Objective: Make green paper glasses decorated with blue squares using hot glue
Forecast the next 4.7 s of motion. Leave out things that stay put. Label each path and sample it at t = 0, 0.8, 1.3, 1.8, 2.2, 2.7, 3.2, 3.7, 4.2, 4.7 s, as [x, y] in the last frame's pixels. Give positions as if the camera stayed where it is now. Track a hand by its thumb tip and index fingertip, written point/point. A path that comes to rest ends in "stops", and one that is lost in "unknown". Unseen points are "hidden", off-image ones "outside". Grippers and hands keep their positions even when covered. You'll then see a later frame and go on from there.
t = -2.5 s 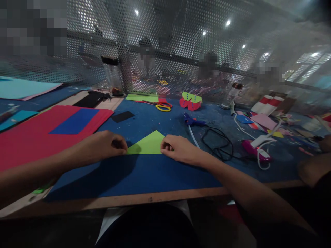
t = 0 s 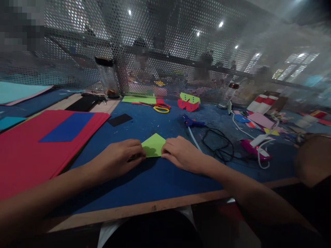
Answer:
left hand: [143, 155]/[144, 159] [143, 153]/[139, 154] [142, 152]/[137, 153] [137, 153]/[132, 154] [134, 153]/[127, 154] [129, 153]/[124, 155] [129, 153]/[124, 154] [129, 153]/[129, 154] [133, 154]/[142, 156] [142, 158]/[153, 156]
right hand: [161, 156]/[164, 156] [165, 154]/[170, 154] [166, 154]/[172, 153] [169, 154]/[173, 153] [169, 154]/[174, 153] [170, 154]/[175, 153] [174, 154]/[178, 153] [183, 152]/[185, 152] stops

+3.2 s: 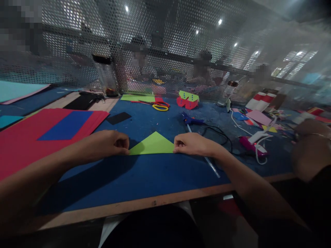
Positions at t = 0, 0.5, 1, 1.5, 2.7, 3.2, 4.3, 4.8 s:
left hand: [129, 151]/[123, 152] [128, 151]/[129, 152] [133, 152]/[142, 154] [142, 156]/[153, 154] [138, 156]/[151, 157] [140, 156]/[152, 156] [142, 151]/[143, 155] [140, 155]/[148, 155]
right hand: [173, 152]/[177, 150] [182, 150]/[184, 150] [183, 150]/[185, 150] [183, 149]/[185, 150] [161, 149]/[160, 150] [160, 153]/[159, 154] [168, 152]/[169, 155] [163, 153]/[160, 153]

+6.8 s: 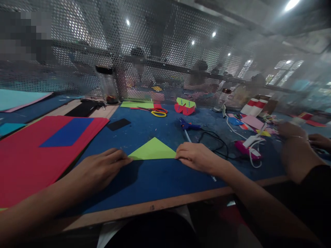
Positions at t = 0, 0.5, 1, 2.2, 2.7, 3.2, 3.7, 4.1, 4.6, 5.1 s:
green folded paper triangle: [154, 150] [154, 150] [154, 150] [145, 131] [148, 108] [153, 150] [156, 156] [156, 151] [157, 153] [156, 149]
left hand: [120, 163]/[133, 162] [108, 164]/[124, 162] [108, 164]/[122, 163] [147, 143]/[147, 145] [141, 112]/[137, 118] [150, 142]/[147, 142] [150, 151]/[146, 156] [146, 145]/[144, 151] [147, 150]/[145, 156] [145, 150]/[142, 151]
right hand: [179, 158]/[176, 161] [181, 159]/[177, 161] [187, 157]/[183, 159] [156, 146]/[158, 147] [172, 124]/[171, 126] [176, 125]/[176, 128] [166, 136]/[173, 135] [167, 131]/[175, 131] [162, 134]/[163, 138] [182, 126]/[179, 123]

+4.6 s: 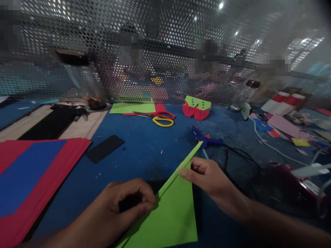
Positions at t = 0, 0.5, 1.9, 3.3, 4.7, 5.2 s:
green folded paper triangle: [171, 214] [165, 184] [161, 186] [161, 188] [163, 182] [163, 182]
blue hot glue gun: [203, 139] [198, 134] [184, 178] [180, 182] [186, 165] [186, 166]
left hand: [153, 202]/[151, 212] [149, 193]/[145, 187] [145, 202]/[134, 197] [144, 199]/[133, 197] stops
right hand: [176, 175]/[177, 174] [201, 147]/[195, 139] [178, 194]/[191, 193] [179, 195]/[189, 193] [186, 174]/[195, 176] [186, 176]/[196, 178]

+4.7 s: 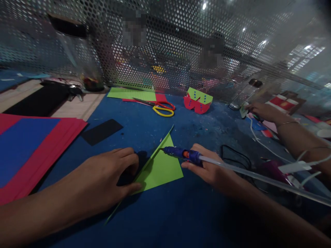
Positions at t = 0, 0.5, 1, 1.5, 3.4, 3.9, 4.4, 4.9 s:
green folded paper triangle: [160, 168] [160, 168] [161, 166] [160, 166] [159, 193] [159, 192] [159, 194] [159, 195]
blue hot glue gun: [184, 154] [184, 154] [204, 134] [207, 130] [213, 140] stops
left hand: [141, 183]/[130, 178] [140, 183]/[130, 179] [139, 182]/[129, 179] [138, 177]/[132, 178] [131, 186]/[139, 185] [130, 182]/[144, 177] [133, 174]/[150, 174] [134, 176]/[151, 176]
right hand: [183, 162]/[192, 165] [183, 164]/[193, 166] [195, 143]/[195, 141] [209, 136]/[208, 128] [179, 175]/[176, 175] [174, 172]/[166, 170] [173, 170]/[157, 169] [174, 170]/[158, 171]

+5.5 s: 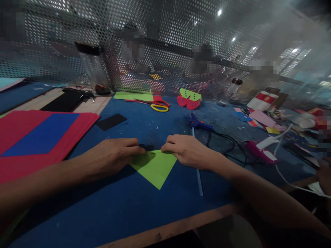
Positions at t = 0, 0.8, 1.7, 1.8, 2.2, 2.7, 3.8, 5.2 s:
left hand: [133, 152]/[145, 155] [135, 152]/[147, 155] [132, 152]/[152, 154] [132, 152]/[152, 154] [130, 152]/[148, 154] [129, 151]/[145, 154] [133, 151]/[143, 156] [134, 150]/[134, 155]
right hand: [170, 149]/[163, 152] [169, 149]/[159, 152] [167, 148]/[156, 151] [167, 148]/[156, 151] [170, 148]/[161, 151] [172, 148]/[166, 153] [170, 149]/[166, 147] [173, 149]/[174, 149]

